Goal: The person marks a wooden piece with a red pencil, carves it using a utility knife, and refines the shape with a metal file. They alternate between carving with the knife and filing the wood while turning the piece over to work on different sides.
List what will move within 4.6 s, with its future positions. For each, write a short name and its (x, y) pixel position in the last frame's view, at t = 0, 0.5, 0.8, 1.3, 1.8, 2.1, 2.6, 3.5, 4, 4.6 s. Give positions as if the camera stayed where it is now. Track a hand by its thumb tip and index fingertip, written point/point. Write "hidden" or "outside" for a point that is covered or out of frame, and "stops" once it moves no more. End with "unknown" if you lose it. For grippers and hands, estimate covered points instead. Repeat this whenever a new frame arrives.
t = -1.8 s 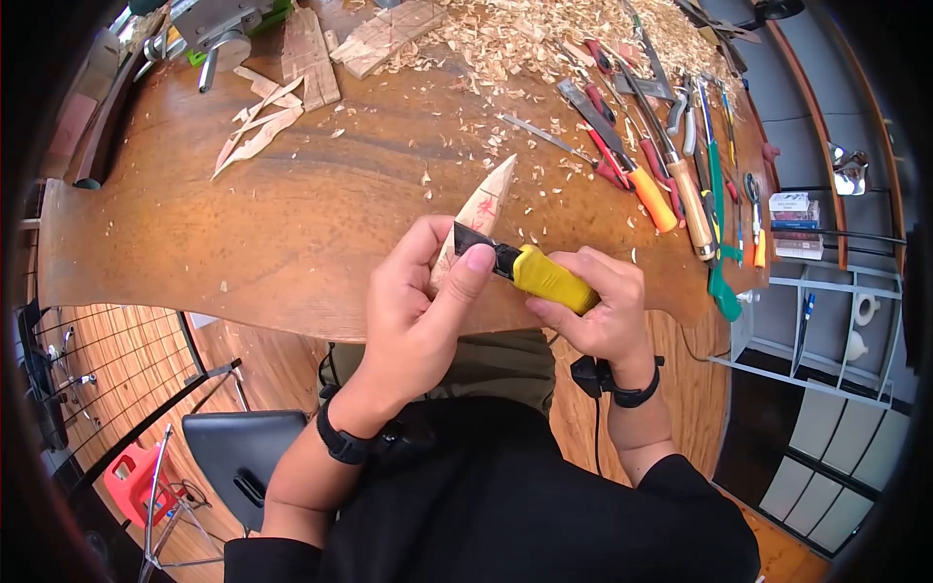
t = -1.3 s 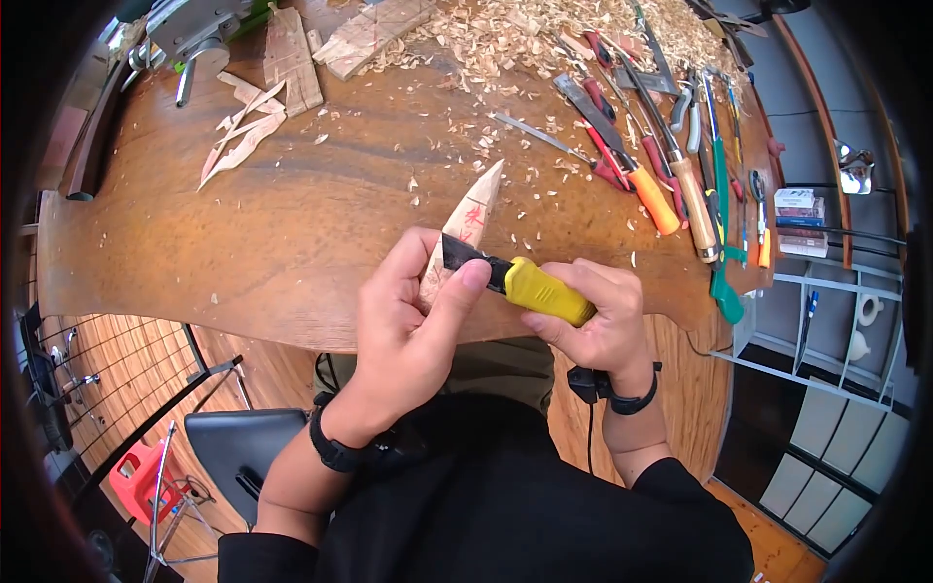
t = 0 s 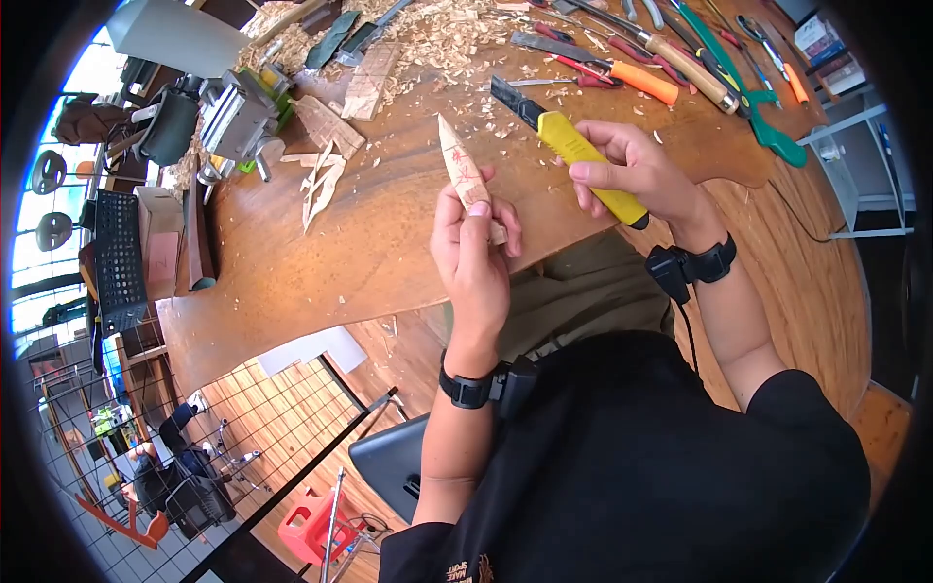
pointed wooden piece with red markings: (469, 184) (470, 180) (463, 177) (462, 173) (465, 165) (457, 167) (463, 165) (478, 166) (463, 135) (414, 42)
yellow utility knife: (576, 153) (583, 148) (581, 150) (575, 145) (549, 185) (541, 189) (536, 186) (534, 175) (531, 162) (486, 78)
left hand: (476, 202)/(487, 168) (476, 200)/(490, 165) (468, 199)/(486, 164) (466, 194)/(482, 163) (469, 181)/(485, 158) (464, 185)/(483, 166) (463, 185)/(476, 157) (493, 176)/(493, 166) (461, 144)/(485, 143) (420, 46)/(447, 59)
right hand: (572, 169)/(557, 160) (564, 157)/(564, 165) (559, 146)/(566, 164) (556, 140)/(565, 165) (519, 174)/(538, 205) (510, 182)/(520, 208) (510, 184)/(524, 214) (517, 176)/(549, 210) (504, 163)/(525, 198) (439, 67)/(474, 98)

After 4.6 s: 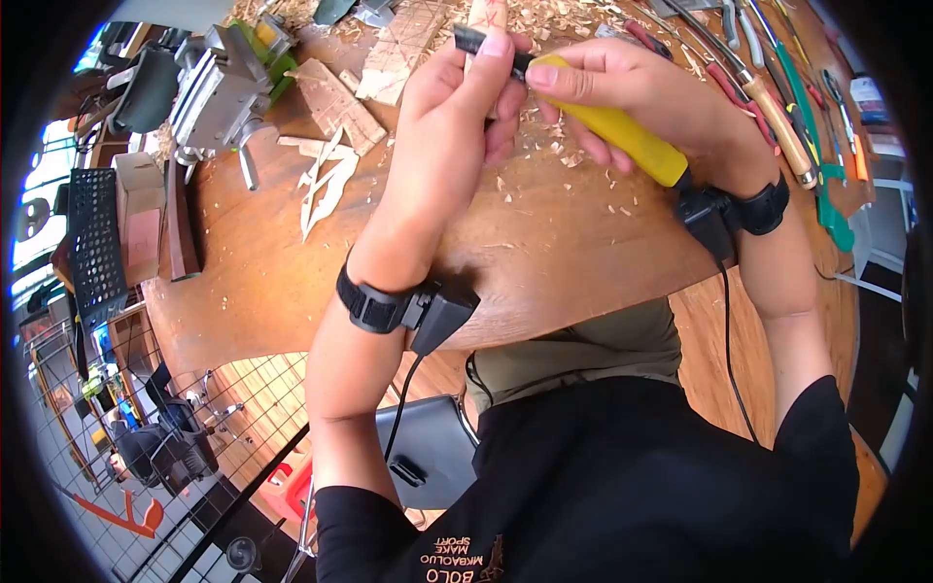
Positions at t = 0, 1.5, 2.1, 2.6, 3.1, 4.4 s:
pointed wooden piece with red markings: (485, 23) (523, 83) (527, 89) (527, 89) (519, 84) (498, 65)
yellow utility knife: (583, 106) (592, 118) (592, 108) (590, 106) (590, 109) (589, 60)
left hand: (495, 32)/(528, 58) (545, 121)/(547, 113) (550, 129)/(547, 122) (551, 125)/(548, 126) (549, 117)/(551, 124) (526, 90)/(527, 80)
right hand: (524, 76)/(555, 123) (560, 116)/(602, 160) (558, 106)/(594, 158) (557, 104)/(593, 161) (554, 111)/(592, 160) (549, 73)/(554, 81)

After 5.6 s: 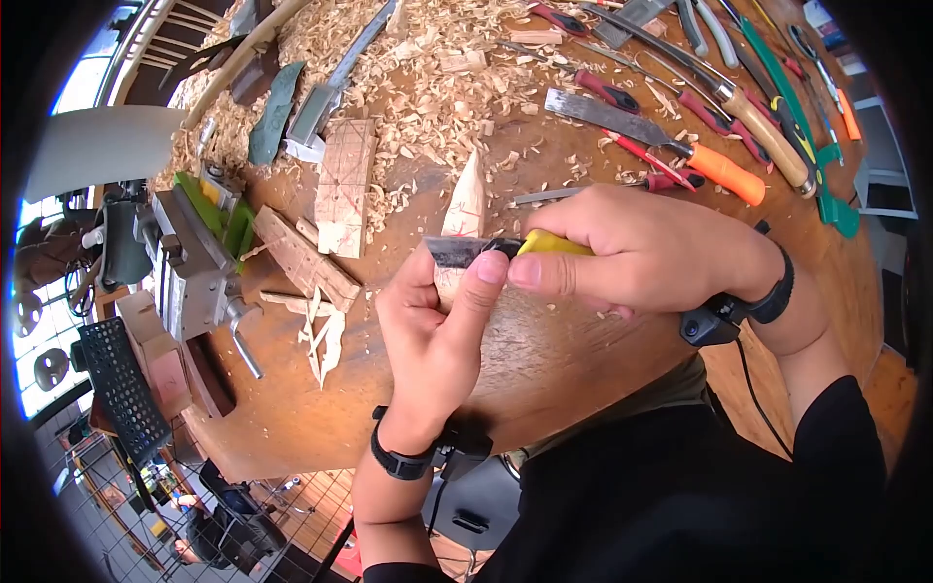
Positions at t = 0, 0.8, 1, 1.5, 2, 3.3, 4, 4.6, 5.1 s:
pointed wooden piece with red markings: (461, 240) (459, 227) (450, 239) (446, 232) (468, 223) (464, 241) (459, 240) stops
yellow utility knife: (554, 252) (550, 253) (543, 245) (536, 246) (537, 251) (535, 255) (530, 256) (531, 262) (538, 272)
left hand: (496, 258)/(491, 261) (500, 258)/(498, 256) (490, 251)/(486, 255) (487, 261)/(477, 236) (492, 278)/(484, 228) (486, 266)/(474, 240) (483, 253)/(477, 243) (480, 247)/(473, 279) (486, 250)/(478, 261)
right hand: (517, 278)/(569, 293) (513, 275)/(569, 294) (504, 271)/(563, 291) (496, 232)/(531, 283) (500, 269)/(547, 299) (495, 278)/(557, 304) (491, 273)/(557, 307) (489, 269)/(539, 308) (490, 270)/(544, 311)

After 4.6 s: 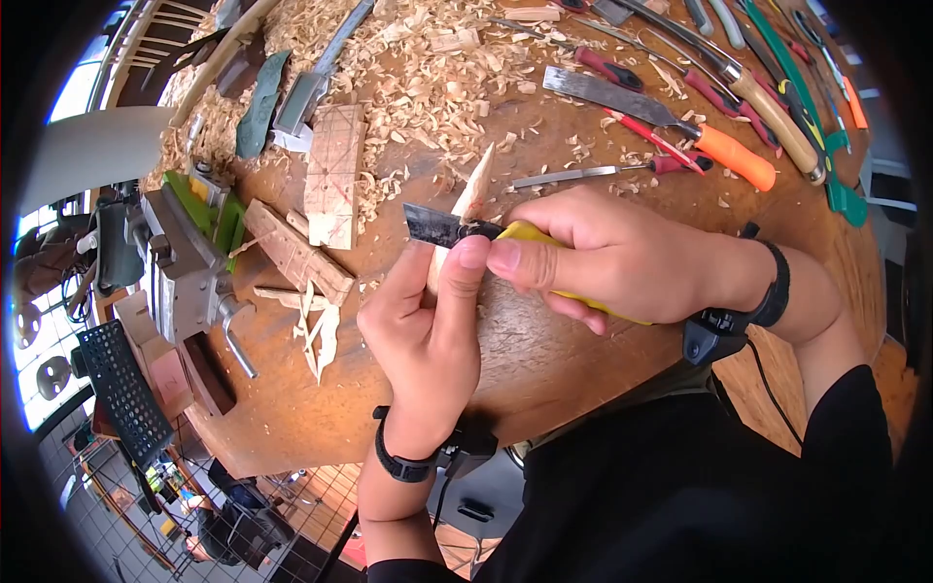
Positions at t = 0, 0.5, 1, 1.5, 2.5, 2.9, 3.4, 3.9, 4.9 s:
pointed wooden piece with red markings: (456, 224) (451, 221) (452, 224) (479, 208) (439, 203) (508, 226) (456, 201) (462, 216) (453, 217)
yellow utility knife: (531, 251) (538, 262) (564, 186) (569, 169) (551, 178) (565, 137) (536, 220) (548, 252) (549, 253)
left hand: (475, 236)/(470, 270) (482, 238)/(474, 250) (451, 235)/(455, 214) (486, 249)/(478, 199) (429, 242)/(446, 185) (489, 249)/(525, 219) (444, 243)/(469, 195) (479, 237)/(477, 238) (488, 238)/(484, 242)
right hand: (484, 259)/(540, 300) (485, 261)/(545, 303) (517, 143)/(530, 197) (508, 206)/(505, 172) (495, 201)/(489, 165) (496, 174)/(500, 133) (495, 262)/(523, 261) (514, 298)/(546, 265) (513, 293)/(546, 265)

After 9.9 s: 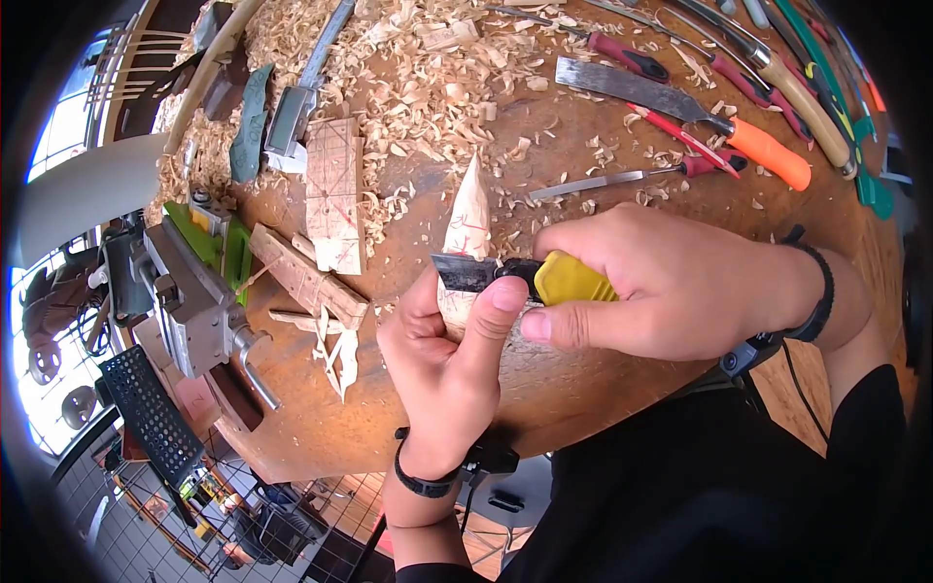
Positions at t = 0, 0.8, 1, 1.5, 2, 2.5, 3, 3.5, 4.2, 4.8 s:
pointed wooden piece with red markings: (464, 257) (446, 251) (454, 252) (445, 245) (424, 243) (406, 257) (430, 268) (427, 270) (446, 270) (447, 270)
yellow utility knife: (570, 283) (561, 280) (561, 246) (555, 220) (555, 232) (531, 215) (521, 230) stops
left hand: (513, 282)/(504, 280) (480, 255)/(494, 275) (486, 271)/(491, 256) (417, 268)/(503, 275) (392, 269)/(485, 255) (357, 295)/(454, 274) (388, 308)/(467, 308) (386, 313)/(464, 314) (401, 304)/(470, 319) (404, 305)/(475, 325)
right hand: (534, 337)/(572, 294) (513, 330)/(542, 298) (500, 302)/(551, 297) (551, 140)/(481, 222) (555, 148)/(484, 254) (530, 155)/(479, 210) (524, 197)/(476, 210) (521, 202)/(476, 213) unknown

